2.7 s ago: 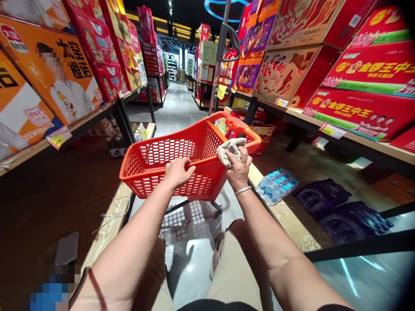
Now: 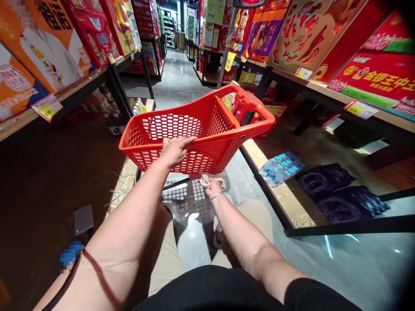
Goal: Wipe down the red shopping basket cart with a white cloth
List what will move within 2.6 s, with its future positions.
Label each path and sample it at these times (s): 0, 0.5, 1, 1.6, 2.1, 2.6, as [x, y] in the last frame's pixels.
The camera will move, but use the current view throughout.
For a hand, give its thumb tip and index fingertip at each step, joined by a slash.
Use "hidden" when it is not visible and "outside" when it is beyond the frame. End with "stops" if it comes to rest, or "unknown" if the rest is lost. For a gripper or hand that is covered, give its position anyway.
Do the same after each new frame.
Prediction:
red shopping basket cart: [191, 138] [191, 139] [188, 142] [185, 143] stops
white cloth: hidden [217, 171] [231, 158] [258, 130] [235, 140] [233, 136]
left hand: [185, 147]/[195, 138] [188, 147]/[194, 138] [188, 145]/[191, 140] [178, 139]/[180, 145] [206, 148]/[208, 137] [197, 143]/[199, 144]

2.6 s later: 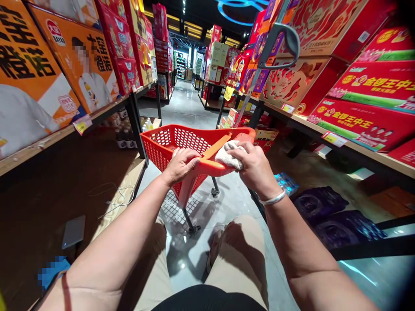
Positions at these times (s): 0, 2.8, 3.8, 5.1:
red shopping basket cart: [188, 158] [182, 156] [188, 154] [195, 148]
white cloth: [229, 155] [243, 134] [221, 160] [212, 158]
left hand: [200, 159]/[201, 160] [200, 164]/[198, 163] [194, 151]/[198, 158] [188, 148]/[190, 156]
right hand: [236, 160]/[226, 153] [241, 139]/[241, 138] [219, 176]/[217, 176] [209, 169]/[212, 155]

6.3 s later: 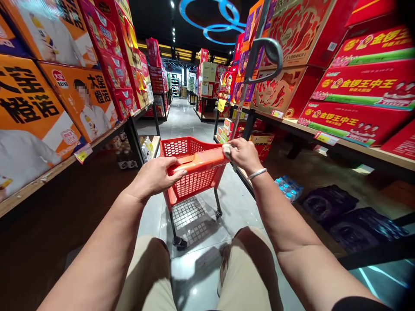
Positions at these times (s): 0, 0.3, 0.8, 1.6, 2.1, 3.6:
white cloth: [228, 151] [192, 161] [225, 157] [222, 162] [238, 156] [233, 150]
left hand: [186, 172]/[180, 170] [191, 170]/[185, 166] [185, 168]/[185, 160] [182, 169]/[181, 160] [178, 169]/[178, 159] [187, 167]/[181, 154]
right hand: [229, 149]/[224, 147] [196, 159]/[192, 157] [221, 163]/[218, 155] [219, 172]/[216, 166] [239, 161]/[238, 153] [236, 152]/[231, 147]

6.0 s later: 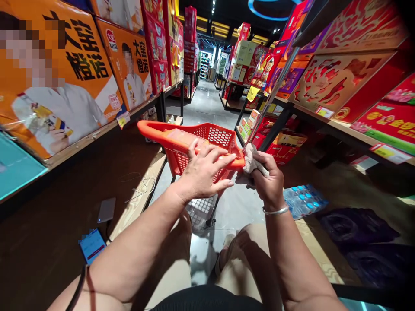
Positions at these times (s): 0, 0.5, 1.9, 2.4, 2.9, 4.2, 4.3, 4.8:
red shopping basket cart: [198, 155] [193, 153] [204, 147] [194, 148] [196, 148] [202, 148] [201, 147] [201, 151]
white cloth: [245, 161] [243, 158] [230, 164] [218, 148] [208, 132] [195, 185] [195, 186] [205, 145]
left hand: [231, 179]/[232, 156] [226, 174]/[225, 157] [217, 162]/[204, 160] [205, 162]/[194, 161] [196, 156]/[186, 156] [189, 152]/[187, 147] [188, 150]/[186, 146] [198, 152]/[189, 151]

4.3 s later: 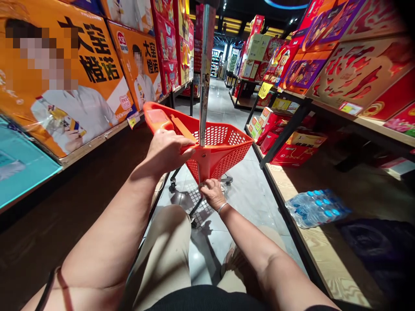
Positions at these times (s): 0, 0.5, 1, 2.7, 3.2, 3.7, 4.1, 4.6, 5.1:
red shopping basket cart: [207, 149] [208, 153] [207, 156] [205, 157] [206, 155] stops
white cloth: [202, 187] [212, 147] [217, 147] [221, 155] [208, 151] [240, 156] [213, 154] [212, 161] [223, 162]
left hand: [195, 152]/[193, 147] [204, 154]/[196, 152] [196, 155]/[186, 151] [194, 151]/[191, 154] [195, 150]/[192, 153] unknown
right hand: [201, 192]/[199, 195] [208, 151]/[204, 139] [216, 151]/[213, 144] [224, 159]/[215, 151] [209, 155]/[204, 145] [242, 160]/[236, 152] [216, 158]/[210, 147] [206, 173]/[204, 163] [218, 172]/[213, 164]

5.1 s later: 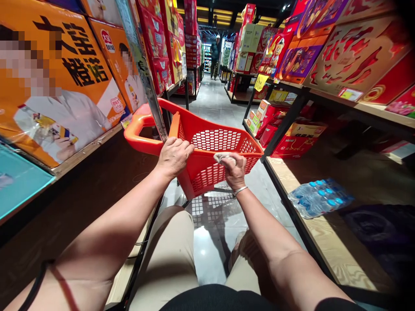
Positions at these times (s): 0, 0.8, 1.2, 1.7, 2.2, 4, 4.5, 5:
red shopping basket cart: [201, 151] [201, 152] [201, 152] [201, 152] [201, 151] [200, 154] [195, 152] [191, 152]
white cloth: [222, 158] [220, 163] [205, 186] [210, 173] [231, 165] [235, 151] [239, 156] hidden
left hand: [188, 149]/[192, 154] [188, 149]/[193, 155] [188, 149]/[192, 153] [188, 149]/[191, 153] [188, 149]/[192, 153] [192, 150]/[190, 154] [203, 158]/[203, 153] [210, 160]/[213, 158]
right hand: [218, 168]/[212, 162] [216, 173]/[210, 164] [212, 189]/[204, 184] [206, 178]/[200, 176] [232, 169]/[227, 166] [238, 154]/[235, 150] [241, 160]/[239, 156] unknown

